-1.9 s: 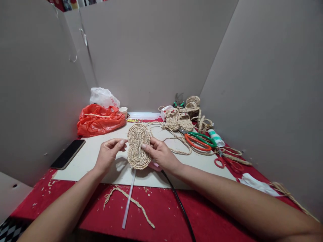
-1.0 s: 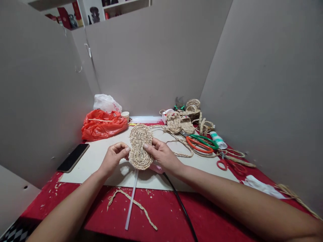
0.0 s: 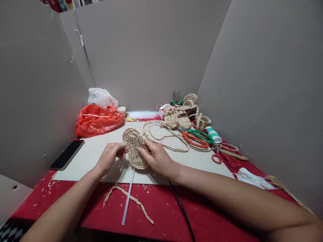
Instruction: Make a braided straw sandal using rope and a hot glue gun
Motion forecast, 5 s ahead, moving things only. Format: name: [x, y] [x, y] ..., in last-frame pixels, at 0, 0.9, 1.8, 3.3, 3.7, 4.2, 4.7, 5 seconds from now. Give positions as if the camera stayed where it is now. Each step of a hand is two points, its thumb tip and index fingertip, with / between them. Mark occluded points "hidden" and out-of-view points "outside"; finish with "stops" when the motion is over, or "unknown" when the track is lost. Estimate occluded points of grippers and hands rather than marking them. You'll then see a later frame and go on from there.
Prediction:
woven straw sandal sole: [135, 148] [136, 148] [133, 154] [134, 157] [131, 138] [124, 139] [131, 144] [132, 145]
left hand: [123, 146]/[127, 154] [125, 145]/[128, 150] [113, 134]/[119, 132] [130, 145]/[133, 144] [117, 136]/[126, 144] [125, 146]/[128, 142] [127, 146]/[130, 145] [124, 143]/[126, 145]
right hand: [139, 149]/[144, 153] [139, 148]/[143, 152] [136, 145]/[136, 151] [138, 141]/[141, 143] [142, 152]/[137, 152] [138, 142]/[136, 139] [136, 146]/[136, 147] [136, 146]/[137, 148]

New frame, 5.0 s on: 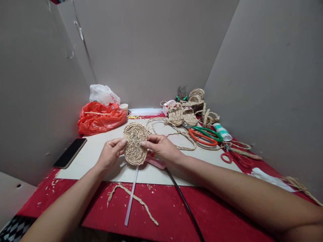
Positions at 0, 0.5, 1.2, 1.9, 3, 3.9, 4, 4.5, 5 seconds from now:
woven straw sandal sole: [135, 144] [136, 144] [146, 130] [135, 137] [134, 153] [143, 163] [143, 162] [150, 170] [152, 161]
left hand: [127, 141]/[130, 144] [128, 142]/[131, 144] [126, 140]/[128, 148] [141, 142]/[143, 141] [128, 138]/[131, 137] [139, 144]/[140, 143] [139, 144]/[140, 143] [150, 151]/[152, 149] [154, 159]/[158, 163]
right hand: [140, 145]/[141, 146] [141, 143]/[143, 147] [151, 130]/[155, 138] [141, 152]/[139, 147] [141, 141]/[138, 145] [143, 140]/[138, 129] [144, 138]/[137, 129] [147, 133]/[133, 135] [156, 124]/[139, 126]

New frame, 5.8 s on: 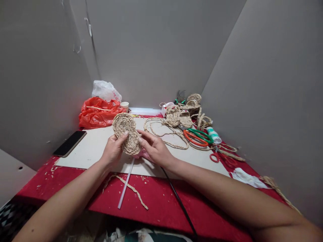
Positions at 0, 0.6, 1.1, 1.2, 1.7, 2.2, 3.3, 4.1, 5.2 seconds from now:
woven straw sandal sole: [127, 133] [129, 137] [130, 138] [131, 139] [131, 141] [126, 138] [118, 134] [124, 137] [119, 145]
left hand: [129, 133]/[131, 132] [135, 135]/[134, 133] [135, 136]/[135, 135] [136, 136]/[136, 136] [137, 137]/[136, 137] [131, 133]/[129, 133] [121, 128]/[122, 128] [124, 131]/[135, 130] [115, 127]/[114, 126]
right hand: [138, 139]/[133, 132] [137, 147]/[136, 133] [142, 132]/[139, 132] [140, 135]/[140, 137] [137, 137]/[138, 140] [133, 146]/[135, 153] [133, 161]/[130, 134] [130, 151]/[131, 159] [146, 135]/[141, 134]

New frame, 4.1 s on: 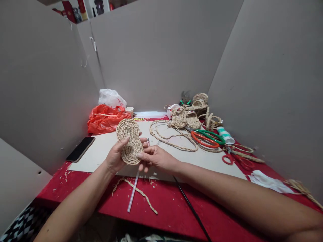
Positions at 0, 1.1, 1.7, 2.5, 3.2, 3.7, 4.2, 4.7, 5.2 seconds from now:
woven straw sandal sole: [130, 141] [125, 150] stops
left hand: [130, 136]/[140, 134] [121, 132]/[120, 131] [144, 146]/[142, 151] [145, 146]/[143, 154] [144, 144]/[145, 152] [146, 146]/[146, 154] [128, 135]/[129, 144] [131, 136]/[130, 143] [122, 132]/[120, 143]
right hand: [136, 155]/[137, 163] [151, 139]/[147, 138] [141, 149]/[138, 141] [144, 149]/[140, 135] [143, 148]/[138, 134] [147, 151]/[139, 138] [153, 147]/[147, 133] [180, 123]/[179, 125] [154, 154]/[151, 156]

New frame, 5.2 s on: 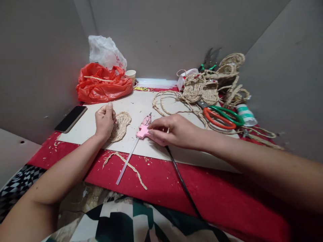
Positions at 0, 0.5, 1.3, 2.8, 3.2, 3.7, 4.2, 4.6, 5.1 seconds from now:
long braided straw rope: [169, 106] [169, 106] [165, 106] [130, 85] [133, 93] [117, 109] [96, 87] [114, 93] [112, 99]
left hand: [113, 103]/[112, 116] [118, 104]/[115, 120] [120, 103]/[118, 117] unknown
right hand: [152, 132]/[148, 133] [166, 123]/[163, 122] [159, 100]/[163, 101] [201, 63]/[197, 69] [154, 45]/[151, 62] [120, 82]/[123, 88] [122, 95]/[124, 98] [131, 111]/[129, 108] [134, 111]/[131, 112]

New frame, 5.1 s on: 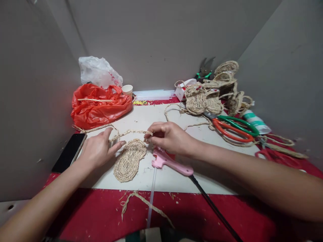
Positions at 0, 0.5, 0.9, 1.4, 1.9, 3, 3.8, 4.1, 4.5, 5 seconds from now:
woven straw sandal sole: [130, 161] [130, 161] [130, 161] [132, 165] [134, 168] [136, 169] [141, 171] [142, 171] [141, 171] [136, 159]
long braided straw rope: [124, 134] [138, 137] [134, 139] [130, 142] [129, 146] [132, 147] [129, 148] [131, 148] [129, 149] [123, 144]
left hand: [122, 143]/[115, 131] [128, 142]/[136, 130] [127, 141]/[132, 138] [128, 144]/[131, 142] [125, 147]/[128, 147] [127, 149]/[132, 147] [129, 152]/[134, 150] [131, 150]/[129, 148] [131, 152]/[128, 149] [124, 148]/[120, 143]
right hand: [149, 140]/[146, 141] [146, 143]/[149, 150] [147, 149]/[150, 153] [144, 150]/[151, 156] [145, 148]/[152, 154] [148, 151]/[154, 157] [147, 149]/[152, 156] [147, 148]/[152, 155] [147, 149]/[153, 156] [146, 143]/[143, 142]

